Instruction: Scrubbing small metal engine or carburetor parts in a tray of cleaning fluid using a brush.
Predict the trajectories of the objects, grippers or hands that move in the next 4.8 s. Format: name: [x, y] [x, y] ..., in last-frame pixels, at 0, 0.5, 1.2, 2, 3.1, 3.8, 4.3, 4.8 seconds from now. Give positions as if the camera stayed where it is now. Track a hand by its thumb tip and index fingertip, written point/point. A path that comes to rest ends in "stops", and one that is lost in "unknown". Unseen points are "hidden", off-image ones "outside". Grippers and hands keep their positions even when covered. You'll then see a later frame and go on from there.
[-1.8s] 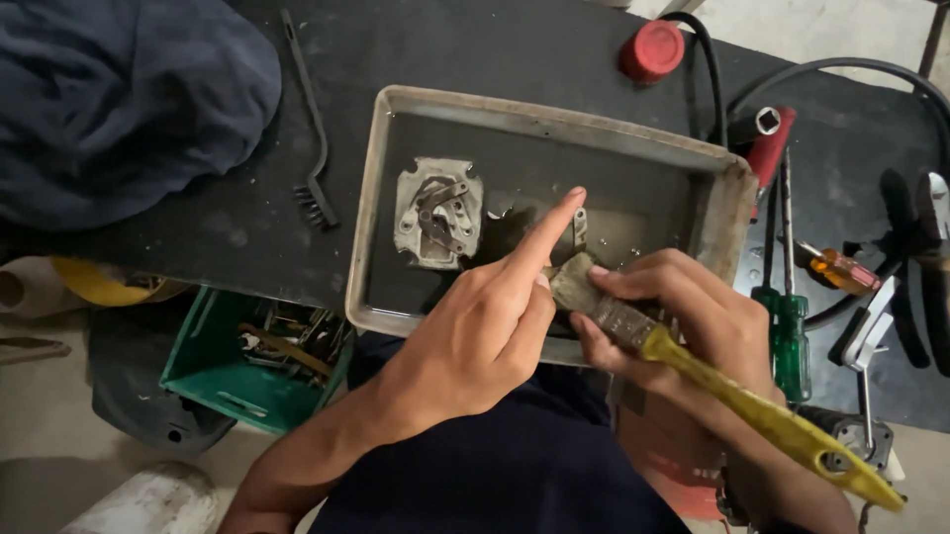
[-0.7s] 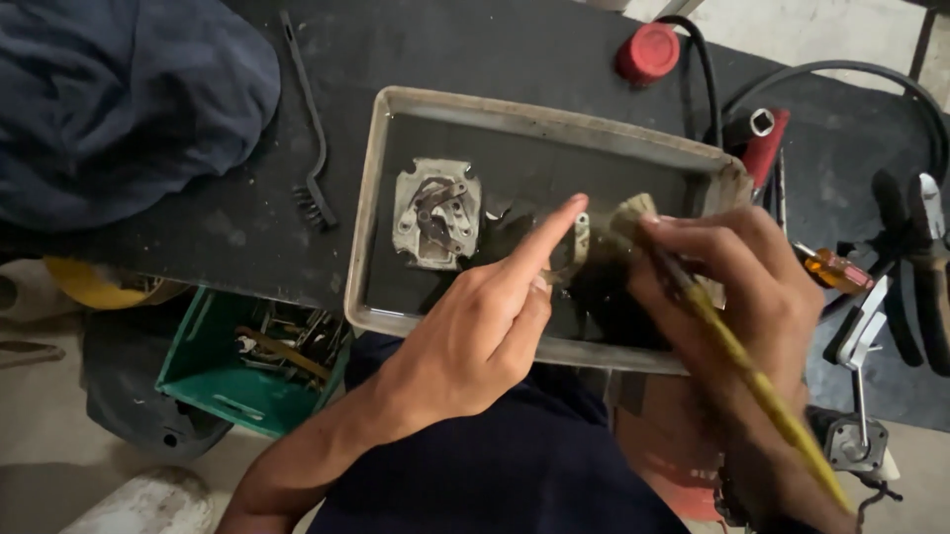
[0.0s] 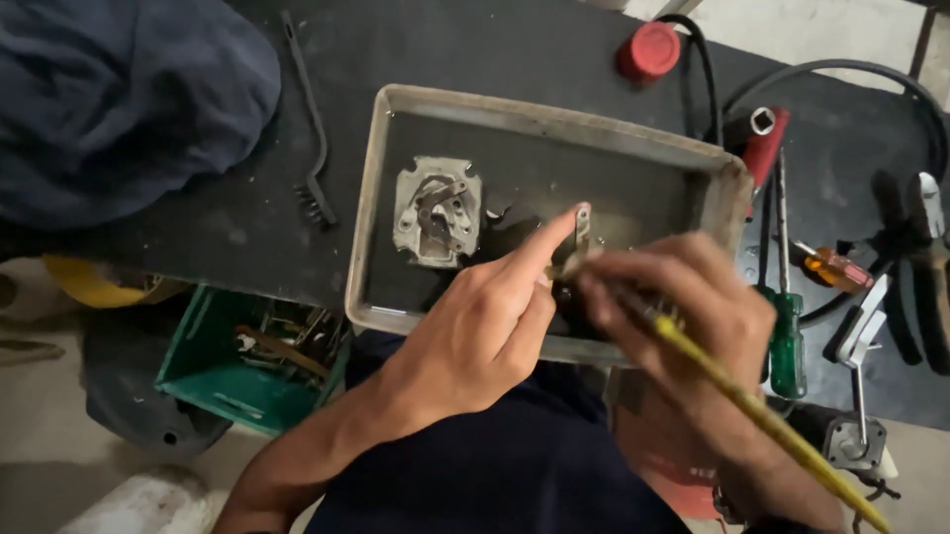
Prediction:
yellow-handled paintbrush: [727, 383] [725, 387] [732, 386] [768, 367] [734, 285] [676, 329] [783, 306] [750, 362]
small curved metal part: [580, 243] [580, 240] [578, 243] [584, 244] [553, 226] [554, 229] [561, 231] [576, 240]
left hand: [541, 282]/[576, 209] [548, 289]/[579, 208] [545, 288]/[578, 209] [547, 290]/[580, 207] [519, 267]/[547, 187] [519, 271]/[547, 191] [523, 273]/[557, 194] [543, 286]/[579, 205]
right hand: [582, 296]/[597, 262] [584, 284]/[606, 261] [583, 287]/[604, 271] [604, 266]/[625, 265] [631, 247]/[652, 237] [566, 336]/[559, 309] [628, 258]/[638, 251] [598, 253]/[623, 248]

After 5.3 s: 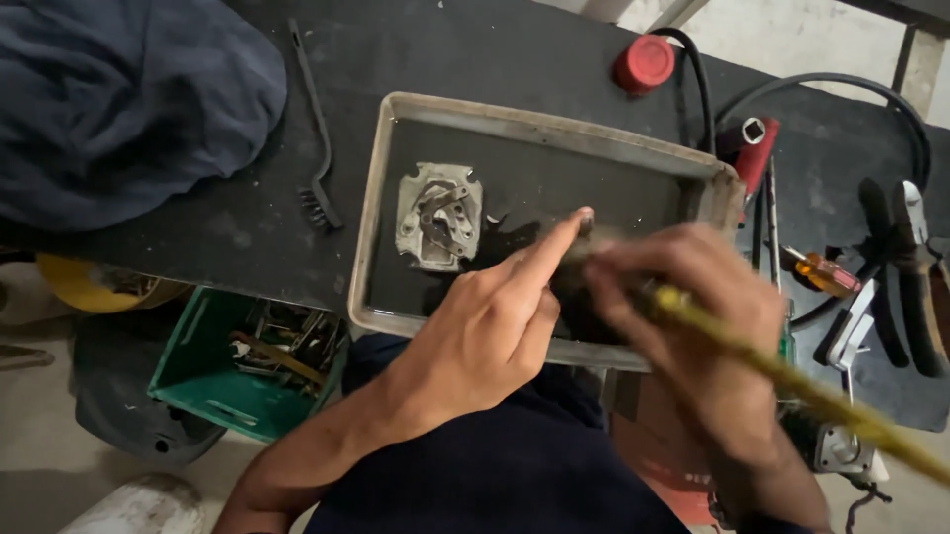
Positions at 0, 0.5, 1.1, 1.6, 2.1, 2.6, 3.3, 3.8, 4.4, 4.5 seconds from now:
yellow-handled paintbrush: [757, 360] [736, 377] [751, 360] [740, 354] [731, 359] [742, 352] [788, 322] [749, 344] [753, 355] [741, 362]
left hand: [544, 295]/[584, 209] [550, 293]/[579, 208] [541, 292]/[581, 209] [542, 283]/[578, 205] [539, 281]/[571, 202] [540, 281]/[572, 203] [532, 276]/[566, 199] [540, 278]/[575, 203] stops
right hand: [589, 281]/[602, 271] [563, 306]/[581, 292] [581, 290]/[600, 286] [565, 298]/[584, 284] [568, 294]/[589, 287] [575, 280]/[597, 277] [654, 226]/[682, 218] [611, 245]/[635, 233] [598, 260]/[608, 237] [582, 279]/[597, 251]

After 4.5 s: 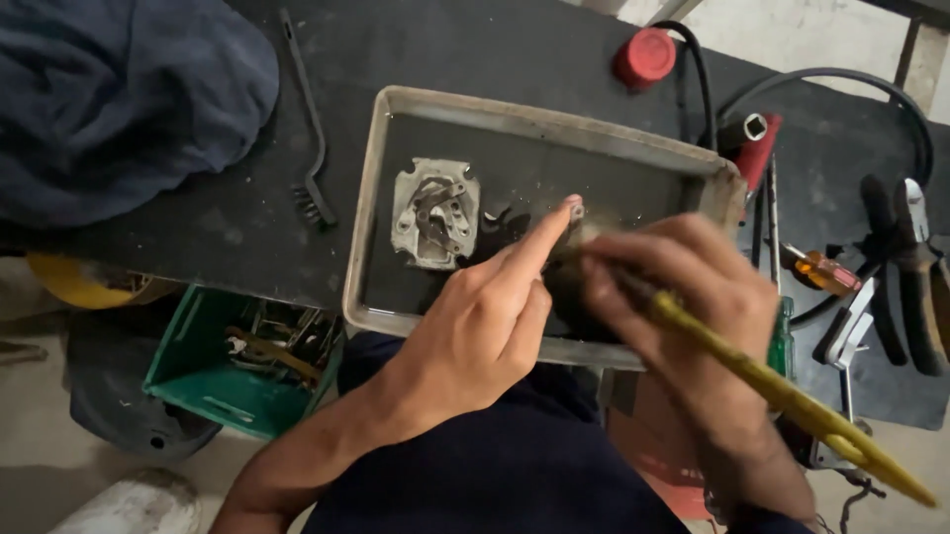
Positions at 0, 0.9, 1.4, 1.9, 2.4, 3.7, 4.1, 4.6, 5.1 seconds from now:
left hand: [539, 278]/[573, 200] [550, 300]/[586, 210] [548, 294]/[587, 208] [544, 293]/[582, 205] [545, 299]/[583, 208] [542, 292]/[583, 205] stops
right hand: [580, 279]/[596, 251] [601, 241]/[622, 243] [596, 257]/[617, 247] [582, 275]/[603, 262] [579, 278]/[592, 260] [583, 264]/[596, 255] [583, 267]/[599, 258] [589, 261]/[605, 259] [596, 260]/[607, 259]

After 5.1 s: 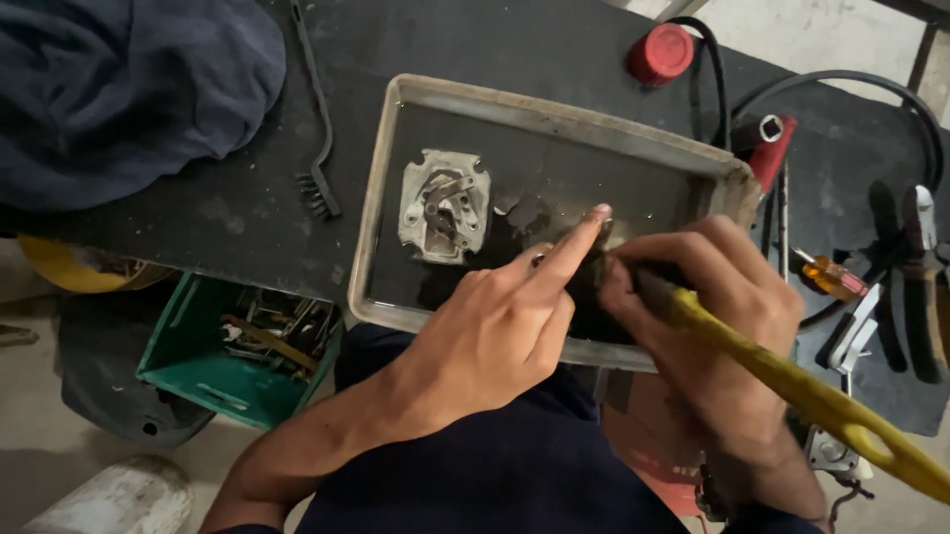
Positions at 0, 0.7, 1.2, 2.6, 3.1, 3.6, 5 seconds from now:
yellow-handled paintbrush: [767, 369] [752, 364] [766, 371] [747, 381] [723, 406] [716, 398] [798, 389]
right hand: [611, 260]/[623, 260] [597, 276]/[615, 263] [591, 289]/[613, 274] [600, 292]/[628, 278] [573, 332]/[584, 301] [573, 338]/[574, 310] [648, 267]/[672, 262]

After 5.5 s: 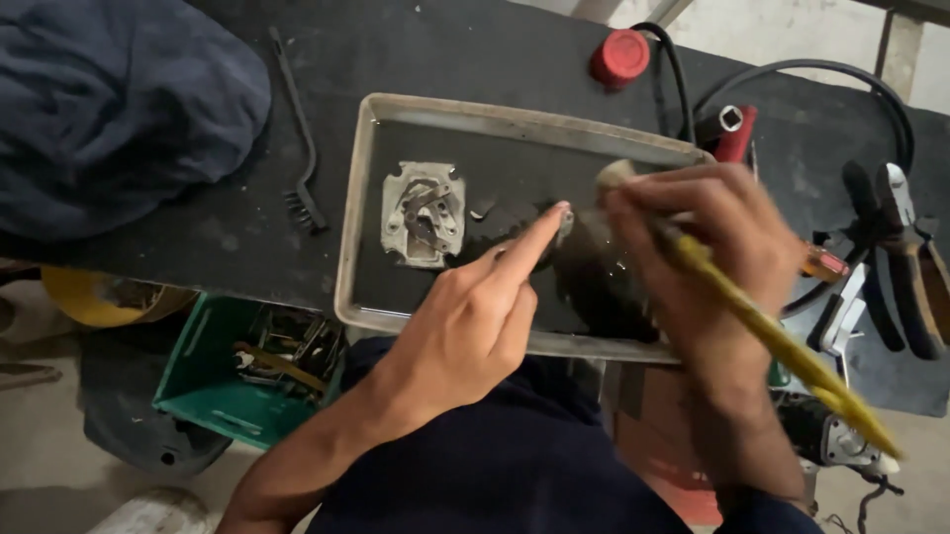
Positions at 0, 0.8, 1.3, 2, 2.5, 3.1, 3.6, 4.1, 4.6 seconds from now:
yellow-handled paintbrush: [742, 307] [717, 328] [713, 321] [745, 333] [721, 291] [713, 243] [651, 266] [657, 325] [757, 291]
small curved metal part: [561, 237] [554, 231] [550, 230] [563, 237] [548, 227] [547, 225] [549, 223] [545, 226] [554, 231]
left hand: [524, 278]/[558, 202] [521, 277]/[556, 196] [517, 273]/[549, 195] [523, 276]/[566, 208] [509, 264]/[541, 191] [508, 265]/[544, 190] [510, 264]/[544, 188] [507, 266]/[544, 189] [516, 273]/[550, 196]
right hand: [598, 212]/[622, 205] [548, 276]/[569, 263] [544, 278]/[564, 268] [599, 207]/[622, 212] [586, 242]/[604, 237] [612, 237]/[626, 231] [560, 250]/[564, 245] [558, 330]/[563, 310] [604, 234]/[618, 224]

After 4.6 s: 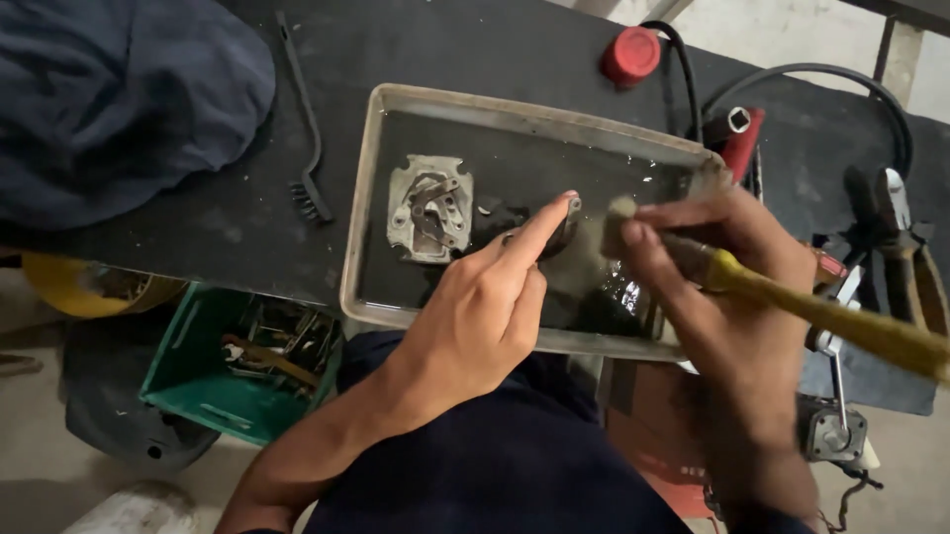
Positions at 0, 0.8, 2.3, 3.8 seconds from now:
yellow-handled paintbrush: [776, 295] [741, 323] [726, 332] [739, 303]
right hand: [623, 234]/[635, 225] [566, 277]/[584, 263] [584, 235]/[607, 225] [592, 215]/[620, 222]

